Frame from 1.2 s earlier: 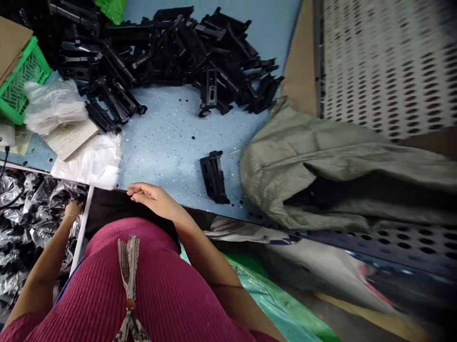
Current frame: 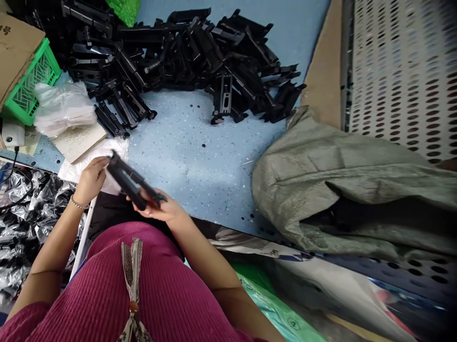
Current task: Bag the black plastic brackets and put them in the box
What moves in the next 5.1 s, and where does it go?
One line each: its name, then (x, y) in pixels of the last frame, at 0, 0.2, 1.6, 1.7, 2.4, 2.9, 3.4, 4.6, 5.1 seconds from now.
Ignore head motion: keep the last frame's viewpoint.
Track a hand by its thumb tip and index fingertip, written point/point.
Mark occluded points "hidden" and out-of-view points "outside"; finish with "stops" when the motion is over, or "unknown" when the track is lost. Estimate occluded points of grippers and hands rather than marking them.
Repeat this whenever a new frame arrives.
black plastic bracket: (131, 181) (131, 184) (69, 206) (73, 207) hidden hidden hidden hidden hidden
black plastic bracket: (139, 103) (139, 103) (139, 103) (139, 103) (139, 103) (136, 103) (146, 147) (169, 150) (176, 134)
clear plastic bag: (100, 163) (99, 164) (69, 203) (73, 204) hidden hidden hidden hidden hidden
left hand: (101, 171)/(110, 162) (97, 172)/(103, 156) (75, 220)/(78, 222) (77, 222)/(79, 224) (86, 210)/(81, 192) (125, 199)/(131, 188) (162, 141)/(155, 139) (190, 160)/(180, 126) unknown
right hand: (140, 190)/(135, 197) (133, 193)/(131, 199) (114, 210)/(109, 204) (114, 211)/(110, 205) (116, 203)/(113, 200) (126, 112)/(131, 112) (169, 149)/(160, 157) (162, 161)/(162, 179) (199, 136)/(187, 159)

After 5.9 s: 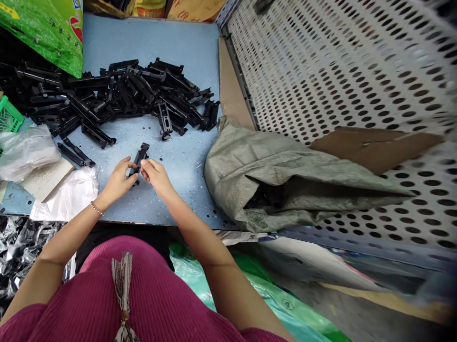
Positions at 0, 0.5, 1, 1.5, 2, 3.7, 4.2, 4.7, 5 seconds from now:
black plastic bracket: (138, 162) (127, 169) (115, 196) (115, 193) (116, 191) (150, 197) stops
black plastic bracket: (97, 134) (97, 134) (97, 134) (97, 134) (97, 134) (109, 179) (116, 175) (145, 194) (145, 194)
black plastic bracket: (164, 120) (164, 120) (164, 120) (164, 120) (164, 120) (164, 120) (164, 120) (138, 154) (125, 173)
right hand: (142, 159)/(144, 171) (134, 183)/(127, 174) (124, 177)/(131, 181) (122, 169)/(129, 182) (123, 164)/(129, 182) (114, 155)/(124, 164) (129, 169)/(133, 177) (145, 153)/(143, 163) (129, 150)/(136, 161)

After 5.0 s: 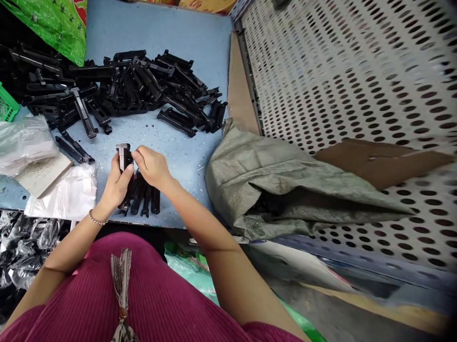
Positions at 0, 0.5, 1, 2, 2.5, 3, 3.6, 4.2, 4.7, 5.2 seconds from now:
black plastic bracket: (151, 198) (151, 198) (151, 198) (151, 198) (151, 198) (151, 198) (151, 198) (163, 187) (172, 178) (172, 178)
black plastic bracket: (125, 173) (116, 173) (126, 199) (135, 194) stops
black plastic bracket: hidden hidden (197, 113) (121, 167) (109, 169) (122, 200) (123, 193) (124, 185) stops
black plastic bracket: (176, 122) (176, 122) (176, 122) (176, 122) (176, 122) (161, 134) (116, 176) (114, 197) (106, 196) (93, 194)
left hand: (129, 163)/(125, 152) (117, 164)/(110, 153) (130, 179)/(126, 165) (127, 171)/(118, 147) (111, 165)/(112, 169) (128, 178)/(122, 161) (118, 167)/(117, 157) (116, 181)/(117, 181) unknown
right hand: (131, 149)/(137, 160) (138, 160)/(136, 172) (184, 129)/(189, 118) (129, 149)/(134, 156) (138, 160)/(134, 173) (168, 142)/(161, 144) (128, 166)/(131, 176) (160, 196)/(161, 178) (113, 216)/(115, 200) (109, 203)/(103, 198)

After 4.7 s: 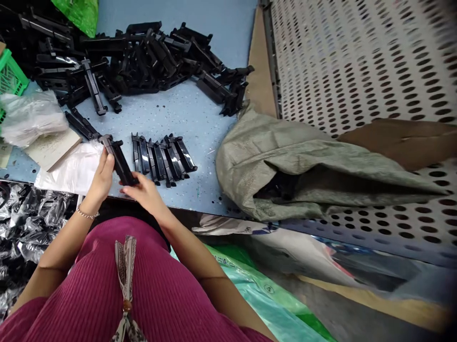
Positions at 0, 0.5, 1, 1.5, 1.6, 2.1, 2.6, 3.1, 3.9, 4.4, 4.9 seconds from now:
black plastic bracket: (119, 161) (107, 157) (93, 160) (90, 184) (80, 186) (70, 188) (26, 222) (36, 238) (63, 215) (56, 206) (64, 210)
clear plastic bag: hidden (81, 170) (75, 172) (76, 171) (70, 177) (70, 183) (29, 214) (33, 230) (63, 212) (56, 205) (63, 208)
right hand: (123, 189)/(124, 176) (119, 176)/(113, 172) (107, 173)/(104, 171) (111, 190)/(102, 203) (107, 194)/(103, 203) (98, 202)/(101, 202) (82, 208)/(79, 191) (60, 234)/(56, 239) (92, 207)/(91, 208) stops

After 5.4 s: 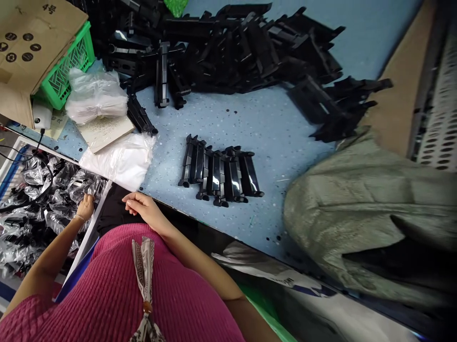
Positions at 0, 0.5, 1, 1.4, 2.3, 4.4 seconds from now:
left hand: (93, 201)/(96, 198) (95, 203)/(96, 195) (102, 191)/(102, 181) (93, 196)/(92, 185) (110, 196)/(113, 197) (91, 207)/(88, 210)
right hand: (127, 200)/(123, 201) (129, 199)/(126, 200) (127, 200)/(124, 201) (129, 198)/(125, 199) (202, 159)/(198, 154) (204, 180)/(204, 176)

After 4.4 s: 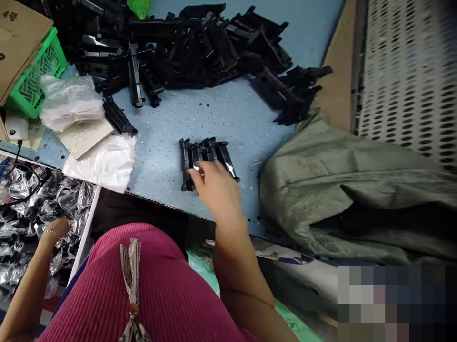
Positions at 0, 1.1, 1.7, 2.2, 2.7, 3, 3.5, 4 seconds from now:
black plastic bracket: (207, 157) (207, 157) (207, 157) (204, 168) (202, 174) (170, 158) (128, 159) (124, 188)
black plastic bracket: (189, 164) (139, 162) (109, 185) hidden hidden hidden hidden hidden
clear plastic bag: hidden (111, 165) (107, 177) hidden hidden hidden hidden hidden
left hand: (81, 215)/(78, 219) (99, 164)/(109, 158) (118, 217)/(128, 196) unknown
right hand: (184, 175)/(184, 171) (141, 176)/(134, 177) (116, 195)/(115, 198) (208, 172)/(208, 166) (210, 181)/(211, 175) (172, 175)/(171, 173) (133, 170)/(131, 169) (130, 191)/(128, 192)

